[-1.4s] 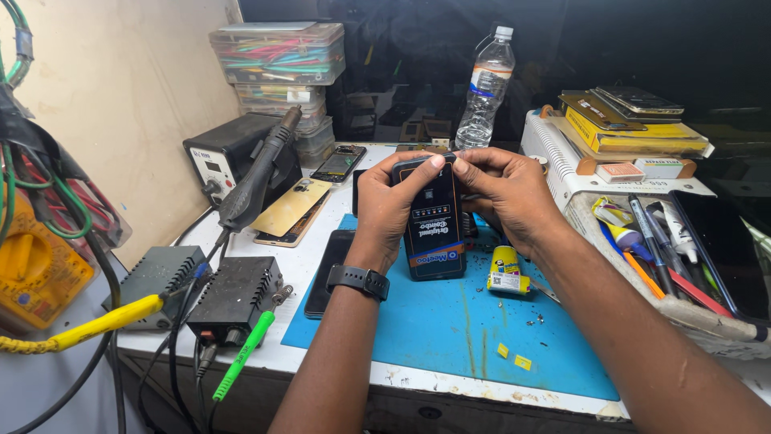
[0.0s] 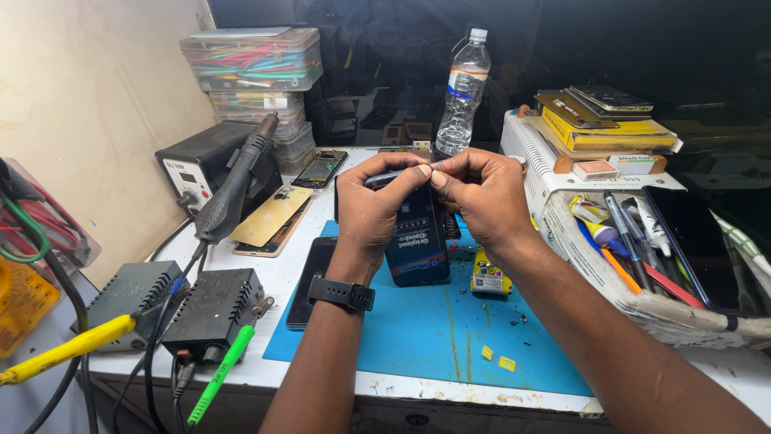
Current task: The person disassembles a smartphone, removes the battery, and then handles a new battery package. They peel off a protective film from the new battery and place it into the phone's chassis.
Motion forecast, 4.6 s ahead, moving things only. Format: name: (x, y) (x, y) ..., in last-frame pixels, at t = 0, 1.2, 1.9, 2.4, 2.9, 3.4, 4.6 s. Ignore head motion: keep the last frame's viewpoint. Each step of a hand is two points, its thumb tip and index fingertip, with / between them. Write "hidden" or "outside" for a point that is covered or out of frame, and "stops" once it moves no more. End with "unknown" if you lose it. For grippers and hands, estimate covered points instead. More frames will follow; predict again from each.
black smartphone with printed screen film: (413, 229) (413, 229) (413, 229) (414, 229) (413, 229) (419, 222) (445, 164)
left hand: (424, 172)/(425, 165) (422, 168)/(427, 165) (412, 162)/(422, 161) (407, 165)/(420, 164) (413, 169)/(422, 166) (396, 158)/(419, 176) (407, 167)/(440, 185)
right hand: (430, 174)/(432, 176) (437, 173)/(434, 171) (435, 174)/(434, 171) (434, 175)/(431, 172) (434, 174)/(431, 171) (444, 167)/(432, 163) (484, 132)/(480, 122)

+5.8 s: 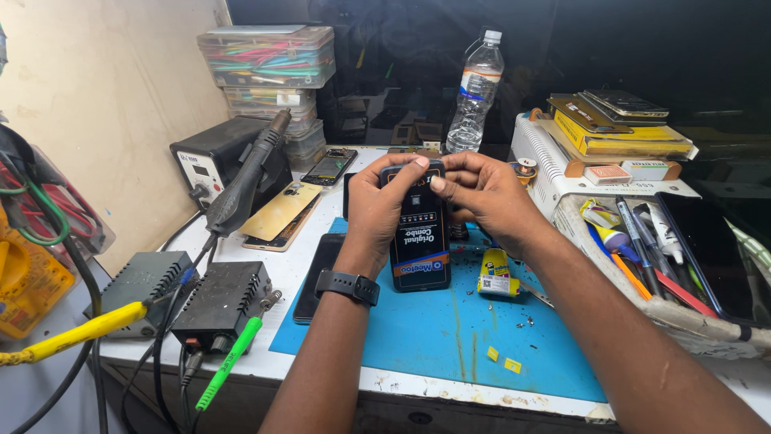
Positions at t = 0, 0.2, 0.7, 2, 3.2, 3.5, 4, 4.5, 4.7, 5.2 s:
black smartphone with printed screen film: (418, 228) (415, 230) (416, 232) (406, 226) (365, 195) (362, 196) (367, 197) (366, 193) (425, 176) (429, 222)
left hand: (423, 165)/(427, 165) (420, 162)/(424, 164) (426, 171)/(428, 168) (386, 155)/(391, 153) (358, 156)/(353, 151) (357, 155)/(352, 151) (372, 158)/(363, 152) (351, 155)/(348, 151) (372, 155)/(372, 147) (426, 165)/(430, 159)
right hand: (436, 181)/(430, 171) (443, 172)/(432, 164) (443, 177)/(437, 169) (421, 199)/(412, 195) (429, 197)/(420, 195) (431, 205)/(427, 200) (434, 212)/(431, 210) (414, 208)/(410, 194) (481, 139)/(470, 131) (450, 164)/(437, 159)

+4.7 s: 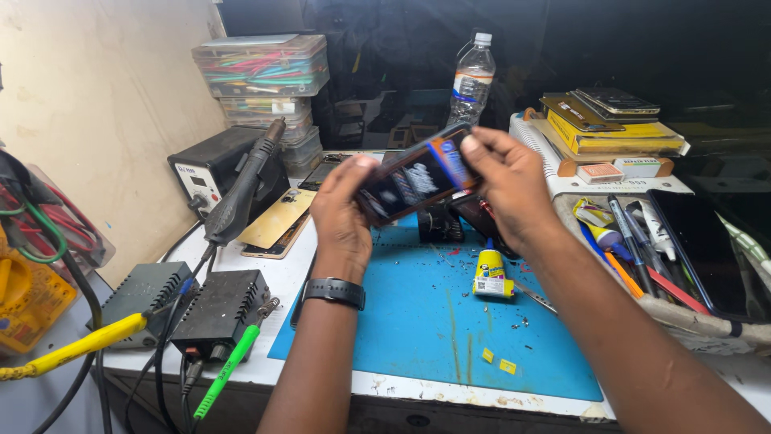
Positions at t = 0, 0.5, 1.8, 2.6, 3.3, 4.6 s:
black smartphone with printed screen film: (416, 178) (420, 224) (425, 210) (400, 217) stops
left hand: (363, 159)/(362, 151) (414, 169)/(419, 162) (421, 159)/(423, 153) (365, 157)/(373, 158) (423, 164)/(422, 160) (417, 163)/(420, 162)
right hand: (469, 141)/(459, 132) (439, 166)/(426, 161) (433, 156)/(427, 159) (437, 160)/(426, 163) (436, 166)/(428, 166) (432, 166)/(424, 166)

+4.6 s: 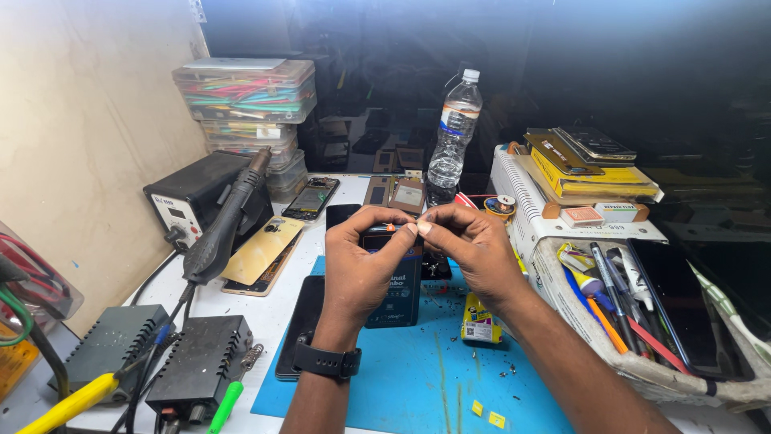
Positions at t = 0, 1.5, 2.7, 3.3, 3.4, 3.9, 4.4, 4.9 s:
black smartphone with printed screen film: (395, 280) (391, 278) (367, 213) (358, 236) (359, 236) (358, 235) (354, 233) (393, 264)
left hand: (412, 228)/(415, 226) (402, 221)/(406, 217) (377, 217)/(373, 197) (393, 232)/(371, 198) (394, 234)/(370, 198) (393, 231)/(369, 197) (383, 225)/(366, 199) (335, 212)/(342, 211)
right hand: (425, 228)/(417, 225) (437, 213)/(416, 217) (419, 227)/(414, 219) (407, 244)/(401, 236) (405, 245)/(401, 236) (404, 244)/(401, 237) (395, 252)/(396, 228) (422, 263)/(415, 241)

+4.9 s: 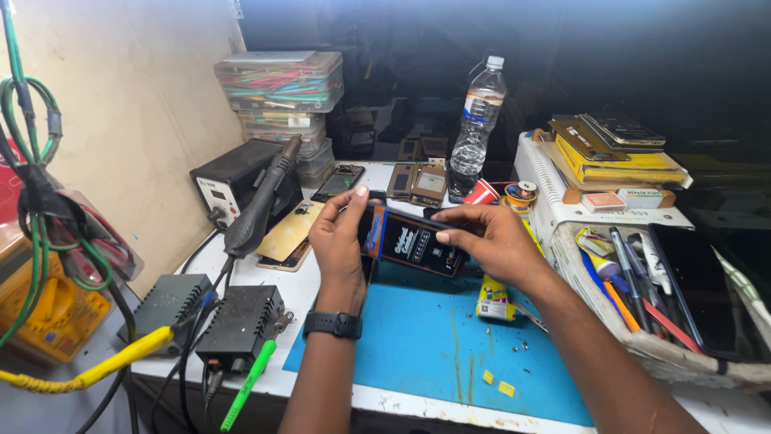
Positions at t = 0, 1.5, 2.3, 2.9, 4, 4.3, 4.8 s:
black smartphone with printed screen film: (412, 240) (420, 282) (430, 282) (444, 281) (448, 281) stops
left hand: (360, 191)/(365, 191) (422, 266)/(418, 259) (417, 262)/(416, 257) (446, 264)/(442, 259) (448, 259)/(445, 258) (458, 259)/(454, 255) (460, 260)/(455, 258)
right hand: (440, 240)/(434, 220) (430, 265)/(432, 255) (458, 257)/(456, 250) (461, 263)/(461, 255) (468, 260)/(469, 250) stops

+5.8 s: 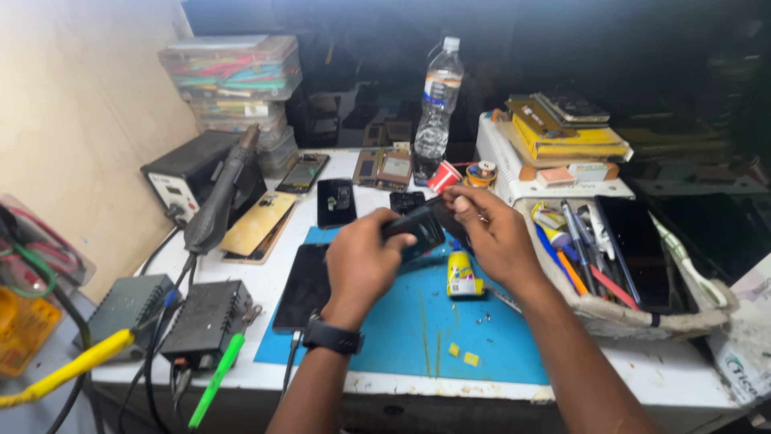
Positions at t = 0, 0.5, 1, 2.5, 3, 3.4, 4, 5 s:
black smartphone with printed screen film: (410, 235) (387, 229) (379, 242) (384, 243) (376, 244) (363, 237) (397, 216) (387, 244)
left hand: (409, 241)/(395, 225) (374, 199)/(372, 188) (383, 205)/(377, 197) (404, 217)/(358, 175) (392, 213)/(357, 181) (368, 206)/(360, 195) (409, 234)/(386, 175) (366, 213)/(369, 215)
right hand: (458, 204)/(450, 192) (407, 206)/(400, 196) (399, 223)/(394, 212) (408, 224)/(407, 222) (400, 224)/(398, 222) (387, 237)/(381, 228) (423, 206)/(401, 210) (397, 244)/(397, 228)

